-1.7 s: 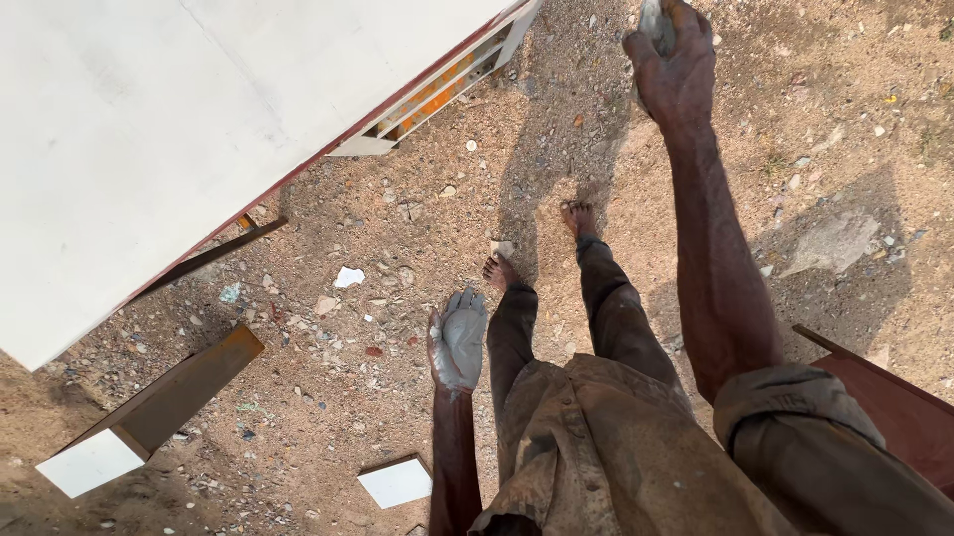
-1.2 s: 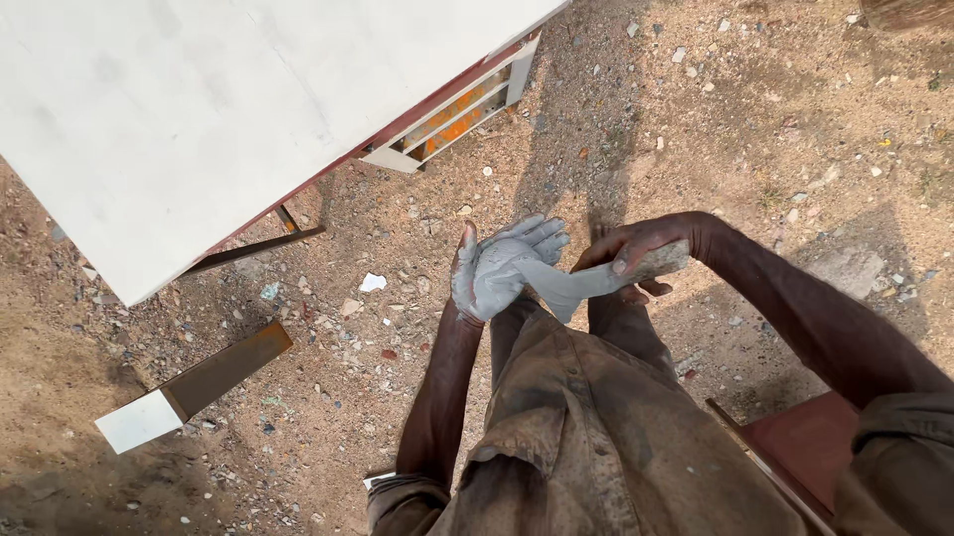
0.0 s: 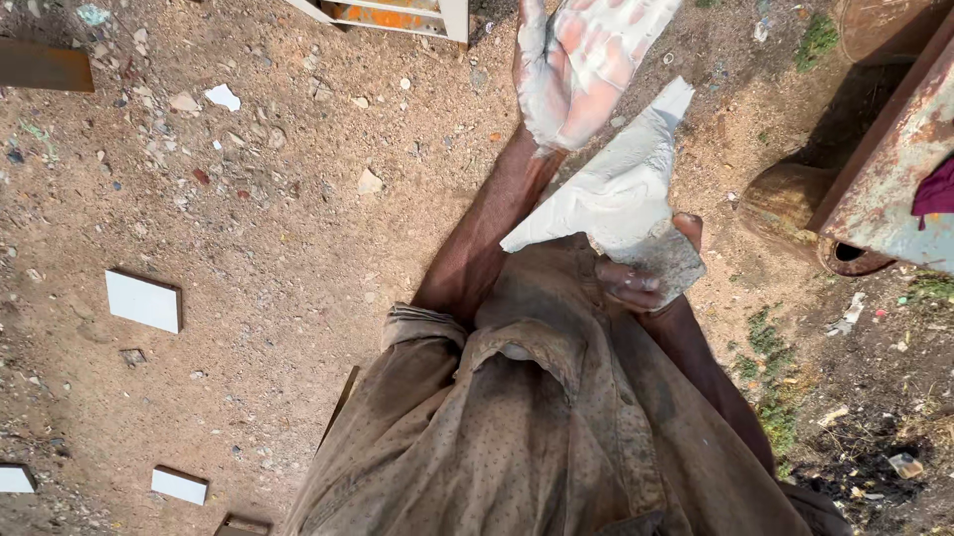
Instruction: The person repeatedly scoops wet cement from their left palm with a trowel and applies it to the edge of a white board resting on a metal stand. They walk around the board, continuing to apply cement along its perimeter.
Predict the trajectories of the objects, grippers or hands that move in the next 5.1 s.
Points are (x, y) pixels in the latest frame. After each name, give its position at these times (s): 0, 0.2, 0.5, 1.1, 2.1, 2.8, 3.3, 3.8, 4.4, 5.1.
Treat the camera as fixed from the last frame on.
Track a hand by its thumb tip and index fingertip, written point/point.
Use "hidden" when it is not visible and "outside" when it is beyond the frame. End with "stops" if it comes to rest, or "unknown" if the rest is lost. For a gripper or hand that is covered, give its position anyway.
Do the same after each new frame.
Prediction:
T-shaped cement trowel: (626, 201) (673, 171) (709, 20) (674, 80) outside (488, 15) outside outside outside outside
left hand: outside outside outside (543, 157)/(545, 90) (615, 201)/(624, 178) (625, 194)/(636, 174) (626, 187)/(637, 168) (626, 179)/(633, 164) (621, 172)/(630, 159) (619, 172)/(623, 166)
right hand: (689, 209)/(609, 212) (741, 176)/(637, 195) (768, 77)/(681, 73) (723, 101)/(659, 75) (552, 17)/outside (491, 32)/outside outside outside outside (499, 13)/outside

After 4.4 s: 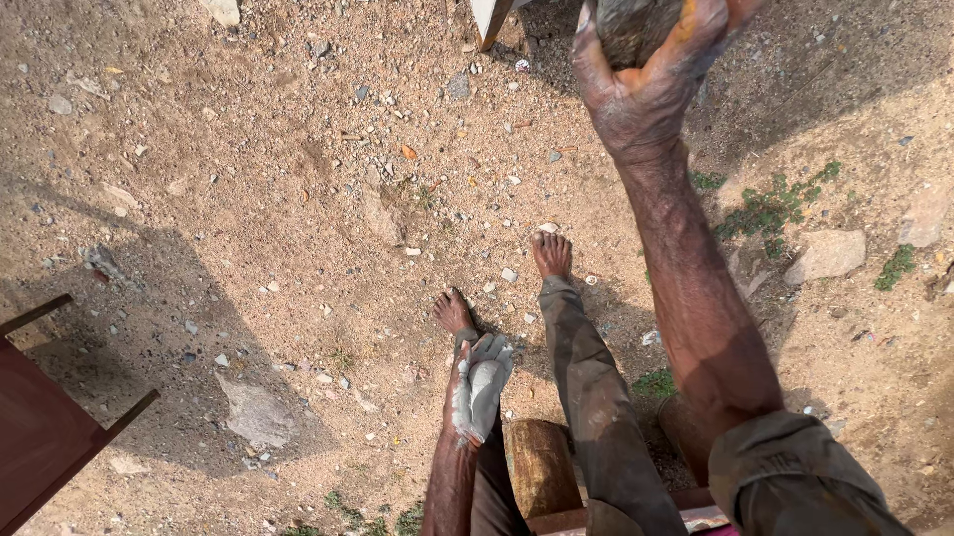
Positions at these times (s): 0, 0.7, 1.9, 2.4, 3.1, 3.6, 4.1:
T-shaped cement trowel: (635, 24) (591, 35) (679, 43) (637, 47) (557, 301) (836, 13) (635, 78)
left hand: (463, 349)/(485, 340) (461, 347)/(473, 338) (463, 335)/(489, 329) (469, 319)/(495, 313) (442, 240)/(506, 171) (430, 307)/(480, 263) (435, 362)/(475, 321)
right hand: (595, 37)/outside (554, 73)/(633, 17) (645, 89)/(736, 21) (609, 74)/outside (601, 377)/(584, 300) (873, 108)/outside (726, 154)/(664, 76)

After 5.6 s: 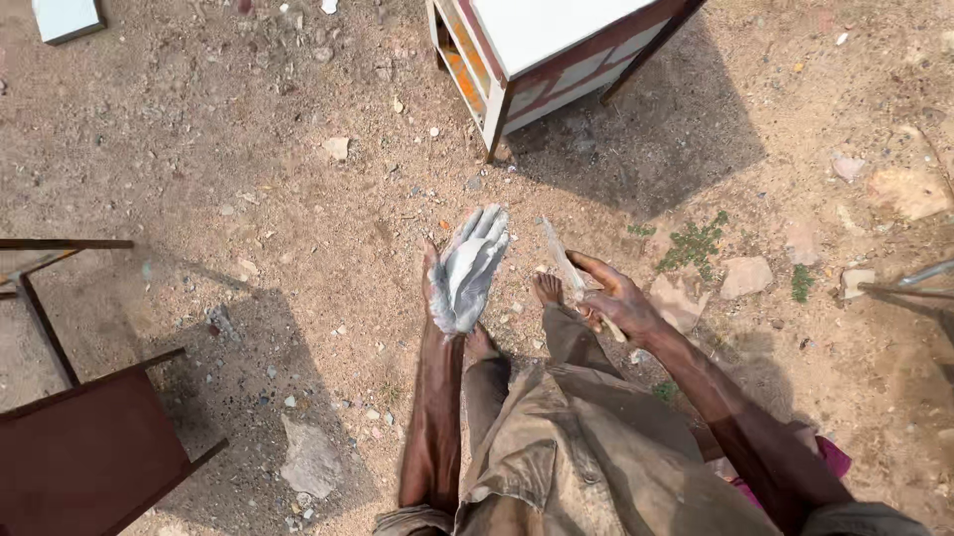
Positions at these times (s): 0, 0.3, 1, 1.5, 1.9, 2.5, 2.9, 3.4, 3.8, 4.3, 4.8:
T-shaped cement trowel: (571, 272) (584, 278) (791, 256) (712, 198) (705, 209) (730, 56) (703, 44) (700, 51) (662, 48) (699, 48) (706, 56)
left hand: (426, 252)/(481, 211) (538, 185)/(587, 158) (707, 108)/(773, 133) (645, 155)/(696, 143) (654, 172)/(651, 181) (592, 236)/(608, 242) (591, 261)/(603, 267) (598, 256)/(608, 262) (598, 255)/(608, 262) (601, 250)/(609, 260) (601, 247)/(608, 259)
right hand: (579, 302)/(576, 252) (609, 293)/(571, 262) (851, 262)/(802, 276) (714, 259)/(729, 195) (744, 245)/(719, 218) (710, 83)/(758, 36) (690, 67)/(733, 25) (681, 78)/(726, 41) (645, 77)/(690, 42) (685, 76)/(727, 35) (686, 82)/(729, 41)

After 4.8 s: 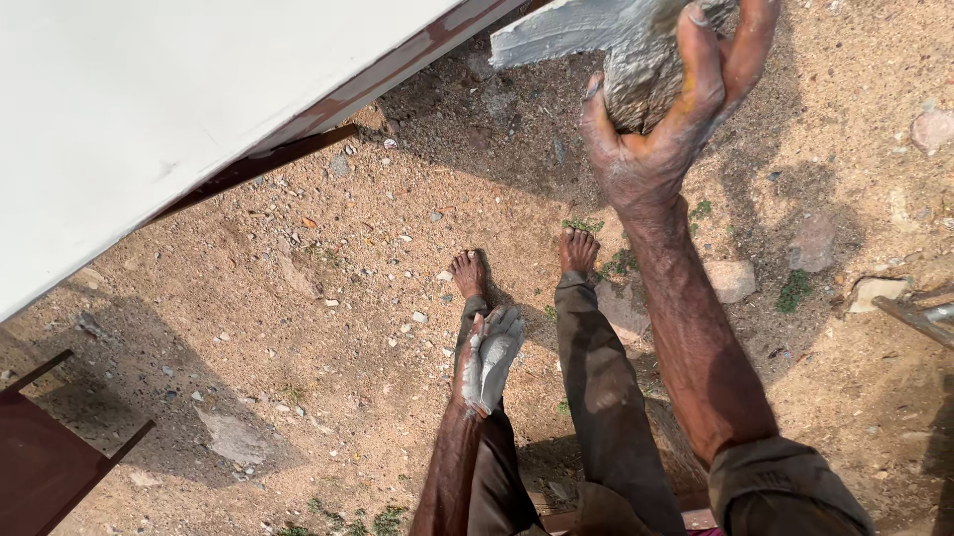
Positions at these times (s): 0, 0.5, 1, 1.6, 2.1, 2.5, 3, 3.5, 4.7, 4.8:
T-shaped cement trowel: (641, 42) (600, 25) (642, 36) (642, 41) (654, 90) (590, 291) (643, 174) (601, 83) outside outside
left hand: (476, 320)/(500, 315) (475, 314)/(499, 308) (481, 314)/(506, 306) (480, 306)/(503, 297) (460, 299)/(479, 260) (433, 226)/(512, 166) (372, 282)/(444, 236) (358, 339)/(411, 316) outside outside
right hand: (607, 81)/(683, 29) (594, 83)/(641, 6) (619, 74)/(693, 15) (626, 80)/(699, 18) (641, 158)/(685, 81) (601, 381)/(599, 281) (618, 253)/(661, 168) (561, 182)/(627, 96) outside outside

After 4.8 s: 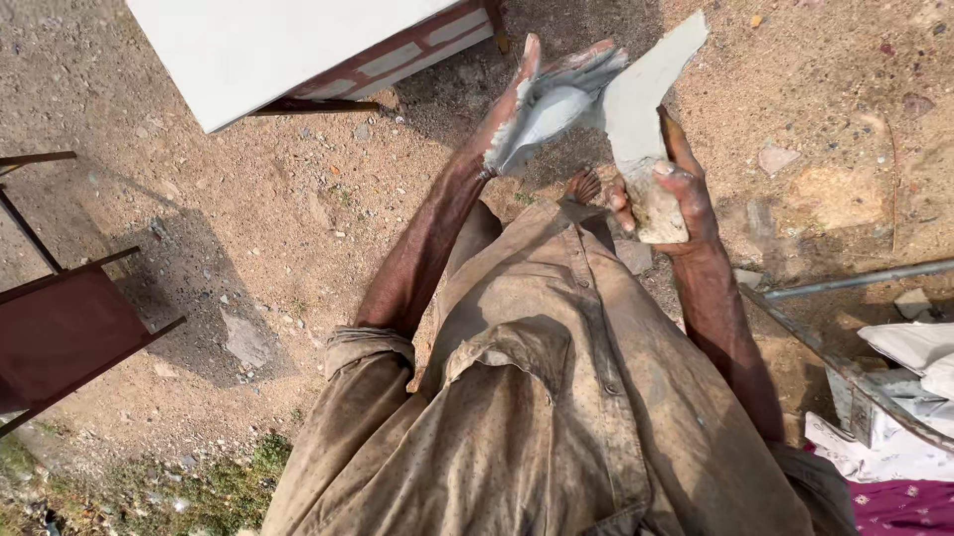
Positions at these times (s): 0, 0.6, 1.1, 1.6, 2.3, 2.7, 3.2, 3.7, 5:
T-shaped cement trowel: (641, 127) outside outside outside outside outside outside outside outside
left hand: (533, 70)/(585, 47) outside outside outside (578, 8)/outside (698, 69)/(689, 42) (759, 72)/(752, 48) (745, 73)/(740, 48) unknown
right hand: (655, 173)/(643, 120) (795, 2)/(689, 38) outside outside outside outside outside outside outside

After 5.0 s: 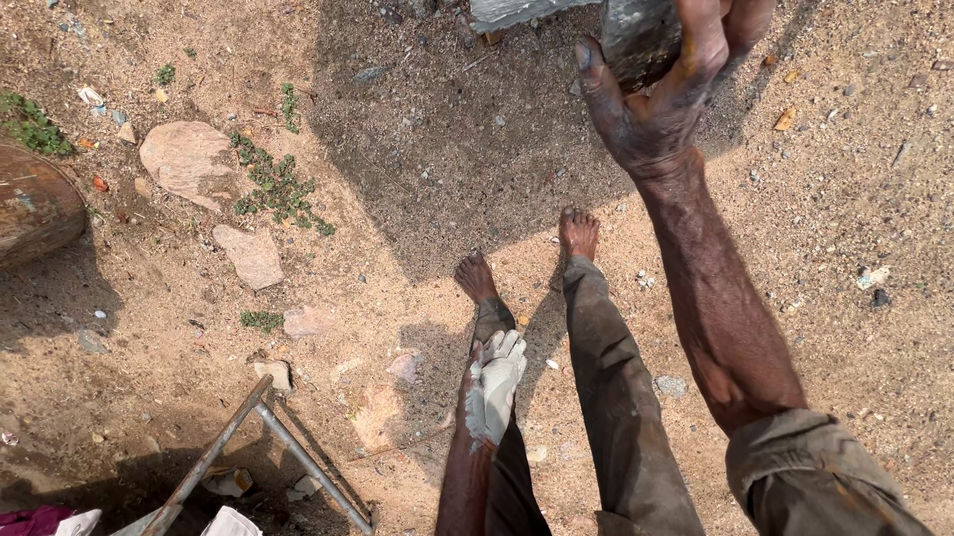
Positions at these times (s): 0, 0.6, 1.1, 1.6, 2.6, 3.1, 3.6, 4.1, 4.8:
T-shaped cement trowel: (638, 24) (608, 31) (591, 35) (615, 25) (587, 39) (643, 244) (665, 195) outside (626, 301)
right hand: (591, 61)/(687, 17) (568, 77)/(659, 35) (563, 85)/(631, 28) (574, 65)/(667, 22) (581, 102)/(629, 16) (691, 312)/(629, 250) (687, 279)/(687, 196) (820, 82)/outside (665, 328)/(606, 295)

